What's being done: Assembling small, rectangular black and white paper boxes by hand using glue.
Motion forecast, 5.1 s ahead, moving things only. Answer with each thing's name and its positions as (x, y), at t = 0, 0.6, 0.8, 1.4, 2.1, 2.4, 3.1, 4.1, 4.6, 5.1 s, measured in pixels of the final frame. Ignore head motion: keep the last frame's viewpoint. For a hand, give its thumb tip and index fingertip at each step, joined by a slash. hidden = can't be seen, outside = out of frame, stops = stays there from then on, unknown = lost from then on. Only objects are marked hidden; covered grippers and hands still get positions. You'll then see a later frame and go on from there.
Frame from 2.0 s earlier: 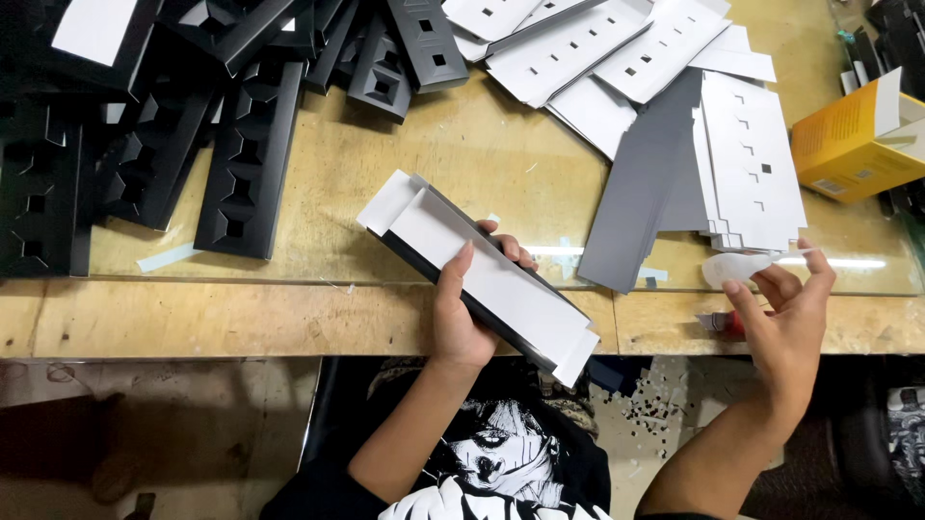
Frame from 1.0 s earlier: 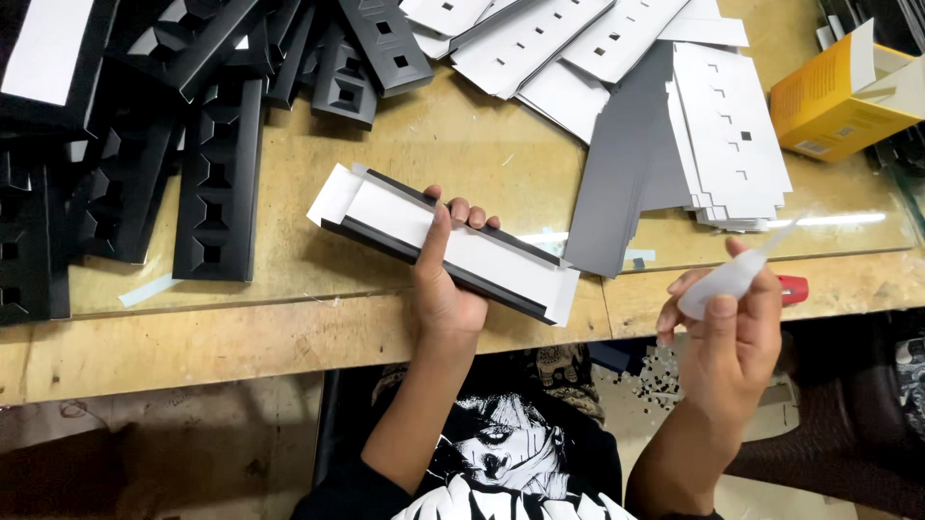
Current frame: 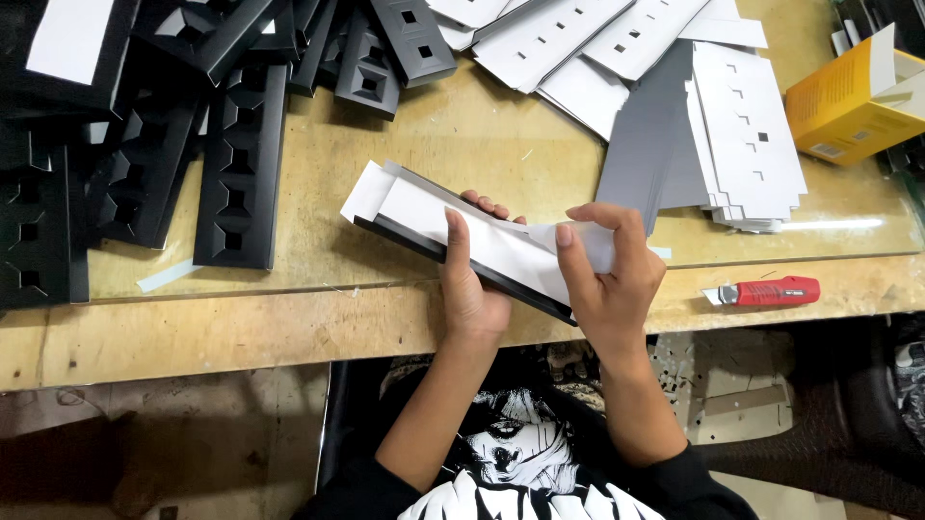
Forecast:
translucent white glue bottle: (581, 243) (586, 240) (588, 242) (673, 293) (588, 252) (532, 223) (506, 209) (695, 325) (693, 305) (658, 297)
right hand: (567, 225)/(577, 222) (569, 217)/(579, 219) (572, 219)/(582, 222) (656, 272)/(673, 273) (567, 235)/(575, 234) (512, 208)/(523, 200) (483, 200)/(498, 183) (675, 306)/(686, 303) (680, 308)/(720, 289) (639, 305)/(708, 288)

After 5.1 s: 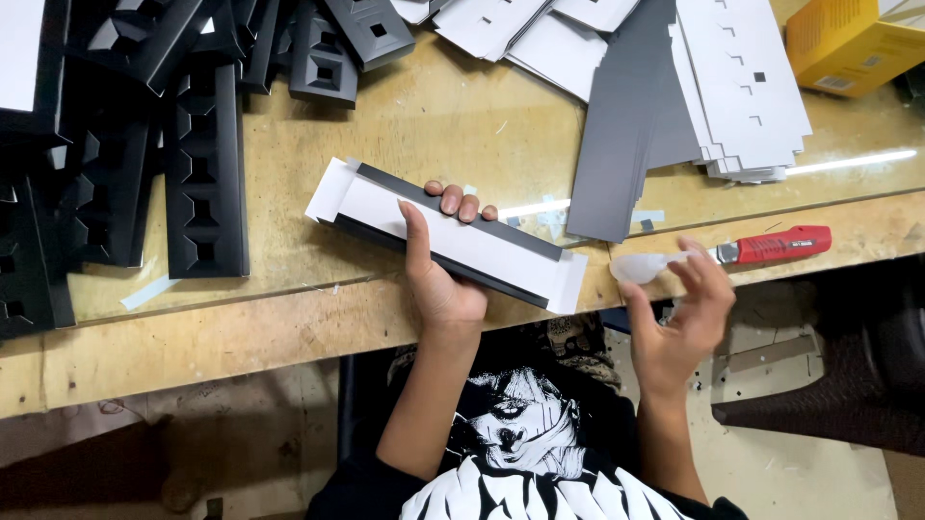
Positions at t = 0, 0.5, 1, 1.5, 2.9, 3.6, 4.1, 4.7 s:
black and white paper box: (445, 235) (448, 238) (447, 243) (457, 252) (535, 340) (527, 336) (522, 352) (530, 350)
left hand: (400, 204)/(431, 190) (408, 204)/(438, 192) (399, 204)/(430, 193) (394, 202)/(443, 179) (530, 359)/(574, 290) (534, 303)/(546, 221) (587, 361)/(591, 252) (589, 401)/(605, 260)
right hand: (625, 275)/(696, 250) (565, 268)/(538, 240) (545, 251)/(524, 246) (551, 289)/(549, 291) (599, 291)/(559, 270) (557, 297)/(560, 262) (567, 350)/(560, 339) (550, 341)/(572, 338)

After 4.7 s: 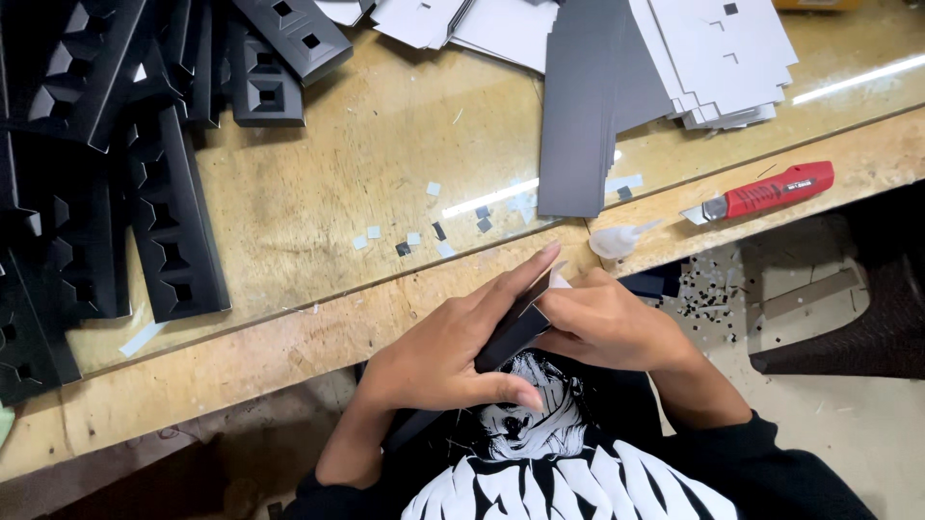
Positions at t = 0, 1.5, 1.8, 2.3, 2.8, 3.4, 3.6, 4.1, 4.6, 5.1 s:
black and white paper box: (494, 348) (498, 301) (524, 307) (527, 306) (520, 313) (475, 314) (456, 308) (471, 319) (486, 328) (489, 331)
translucent white glue bottle: (614, 241) (614, 241) (614, 241) (614, 241) (614, 241) (614, 241) (614, 241) (591, 274) (576, 293) (583, 294)
left hand: (542, 400)/(552, 248) (467, 275)/(456, 220) (522, 283)/(454, 225) (527, 280)/(535, 265) (525, 285)/(530, 270) (457, 281)/(461, 213) (412, 265)/(424, 214) (420, 286)/(428, 226) (432, 305)/(450, 234) (439, 313)/(458, 238)
right hand: (524, 332)/(545, 326) (518, 286)/(526, 216) (554, 267)/(558, 214) (549, 284)/(546, 258) (552, 296)/(570, 258) (571, 304)/(592, 289) (605, 266)/(701, 225) (578, 292)/(584, 248) (542, 291)/(561, 269) (555, 289)/(575, 267)

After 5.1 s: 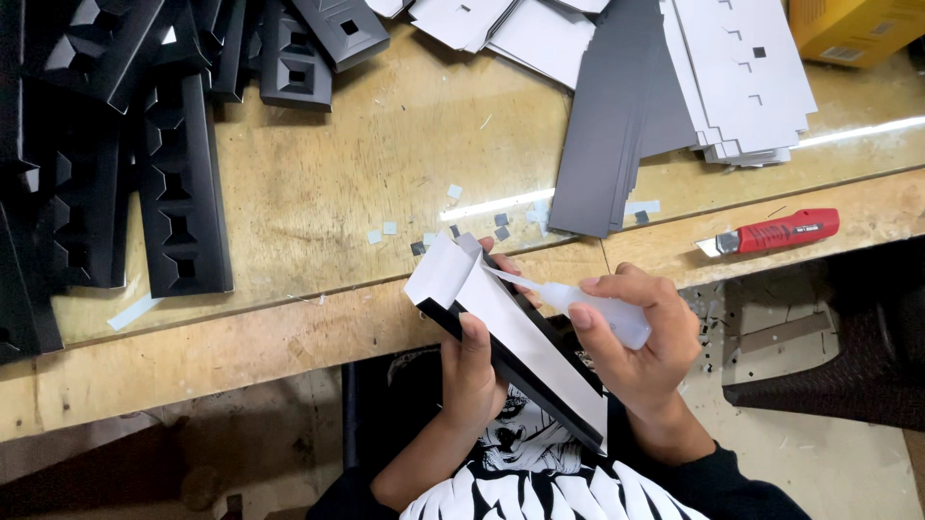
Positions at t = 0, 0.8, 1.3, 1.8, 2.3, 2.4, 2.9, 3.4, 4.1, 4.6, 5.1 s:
black and white paper box: (512, 344) (502, 333) (487, 335) (488, 343) (508, 350) (508, 352) (504, 348) (490, 340) (496, 322) (520, 320) (538, 336)
translucent white glue bottle: (606, 315) (612, 345) (682, 280) (650, 261) (641, 262) stops
left hand: (468, 321)/(485, 246) (460, 328)/(476, 243) (396, 290)/(468, 217) (412, 246)/(499, 217) (479, 252)/(545, 257) (487, 263)/(553, 272) (513, 289)/(544, 249) (458, 250)/(533, 256) (440, 282)/(497, 233) (489, 283)/(459, 213) (556, 313)/(532, 278)
right hand: (580, 308)/(600, 288) (584, 341)/(609, 322) (687, 290)/(689, 258) (623, 261)/(669, 231) (550, 281)/(541, 218) (542, 294)/(531, 230) (551, 308)/(526, 247) (582, 237)/(575, 233) (518, 278)/(514, 260) (543, 282)/(561, 234) (565, 331)/(599, 276)

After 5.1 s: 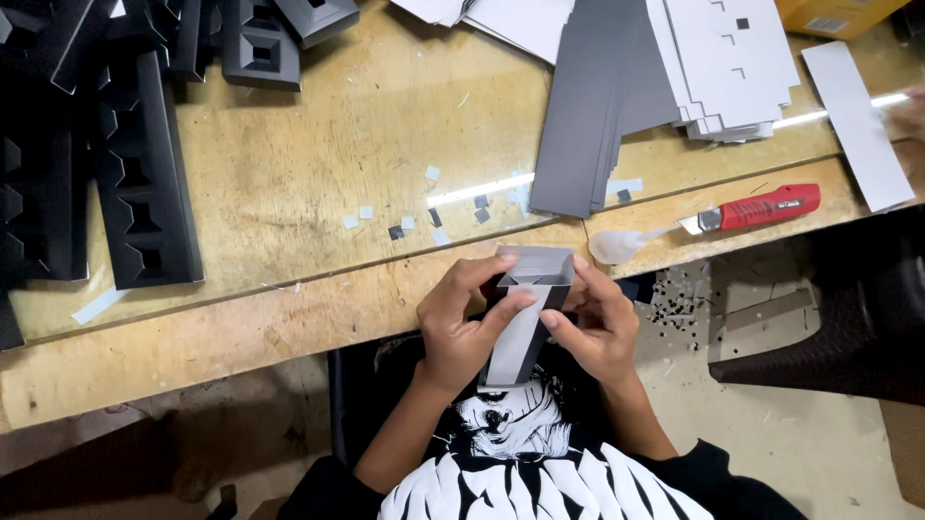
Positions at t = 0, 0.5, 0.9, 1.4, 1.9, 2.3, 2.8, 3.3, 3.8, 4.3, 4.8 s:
black and white paper box: (519, 321) (524, 322) (529, 328) (531, 333) (512, 341) (504, 402) (510, 408) stops
translucent white glue bottle: (617, 244) (617, 244) (617, 244) (617, 244) (617, 244) (617, 244) (618, 243) (641, 346) (608, 316) (634, 315) (632, 322)
left hand: (535, 297)/(510, 262) (517, 289)/(526, 276) (512, 287)/(517, 279) (512, 301)/(513, 289) (457, 182)/(486, 159) (447, 264)/(484, 288) (457, 259)/(485, 293) (465, 270)/(502, 283) (462, 271)/(499, 278) stops
right hand: (548, 315)/(581, 258) (559, 295)/(555, 274) (554, 288)/(572, 296) (571, 310)/(547, 290) (528, 177)/(529, 160) (569, 307)/(564, 274) (599, 245)/(617, 239) (622, 344)/(630, 328) (582, 307)/(594, 289) (615, 300)/(622, 290) (621, 314)/(625, 299)

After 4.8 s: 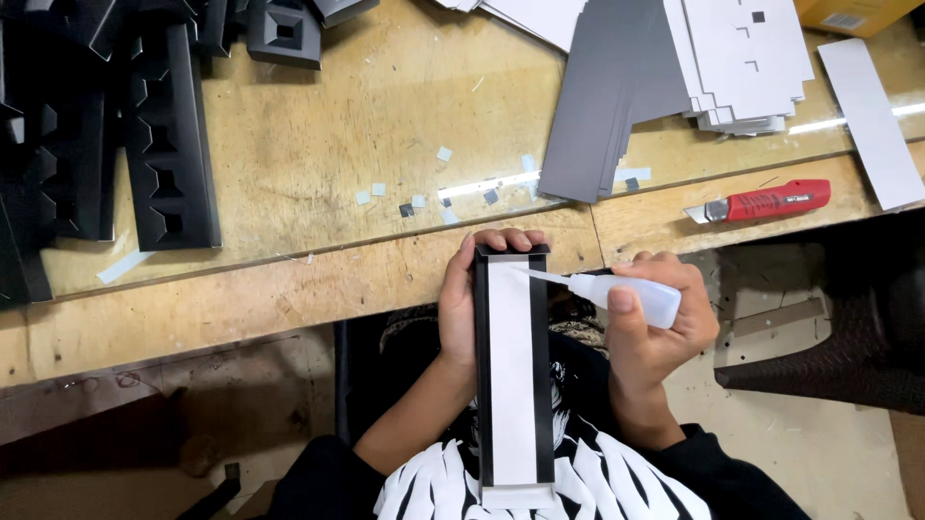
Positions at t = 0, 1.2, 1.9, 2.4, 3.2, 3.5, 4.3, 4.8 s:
translucent white glue bottle: (630, 298) (732, 294) (747, 300) (738, 292) (645, 223) (644, 227) (630, 234) (630, 234)
left hand: (470, 238)/(504, 248) (471, 208)/(501, 224) (489, 224)/(506, 261) (479, 223)/(489, 267) (476, 226)/(480, 267) (476, 225)/(480, 267) (482, 231)/(486, 273) (481, 230)/(485, 274)
right hand: (618, 286)/(624, 274) (756, 289)/(739, 281) (786, 300)/(764, 285) (775, 290)/(750, 278) (624, 229)/(672, 205) (623, 234)/(702, 212) (535, 272)/(533, 259) (529, 268)/(527, 260)

